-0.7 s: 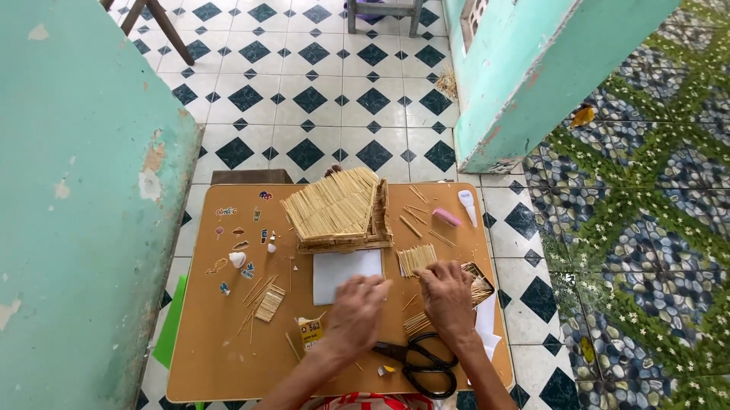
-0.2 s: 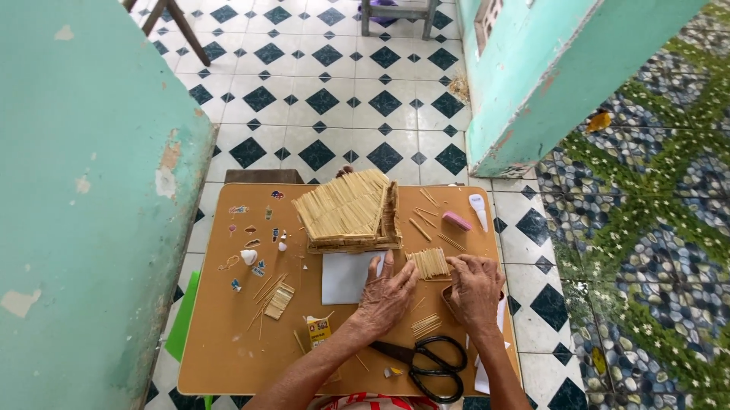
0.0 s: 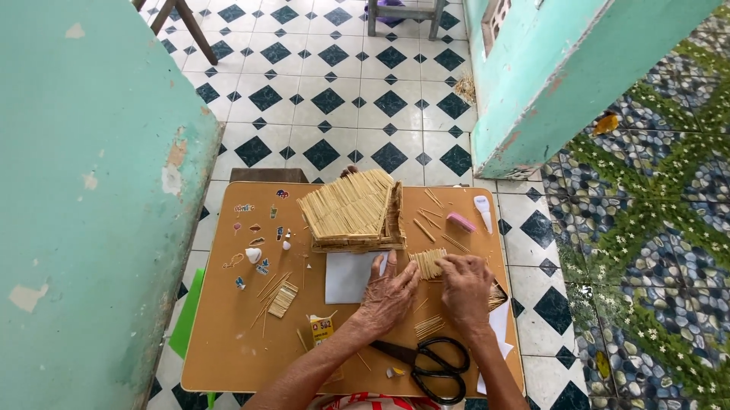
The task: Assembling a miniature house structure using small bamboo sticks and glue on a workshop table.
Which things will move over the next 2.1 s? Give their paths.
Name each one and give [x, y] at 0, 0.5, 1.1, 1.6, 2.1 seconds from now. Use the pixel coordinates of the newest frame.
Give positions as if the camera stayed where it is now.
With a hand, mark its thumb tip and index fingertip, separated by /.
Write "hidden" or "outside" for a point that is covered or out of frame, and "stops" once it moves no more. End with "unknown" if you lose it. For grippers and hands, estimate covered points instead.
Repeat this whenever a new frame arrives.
left hand: [413, 297]/[419, 272] [427, 297]/[428, 269] [430, 294]/[429, 271] [434, 297]/[430, 270] [441, 296]/[440, 260]
right hand: [449, 275]/[438, 265] [448, 281]/[435, 267] [437, 278]/[427, 267] [466, 270]/[452, 259] [449, 278]/[444, 261]

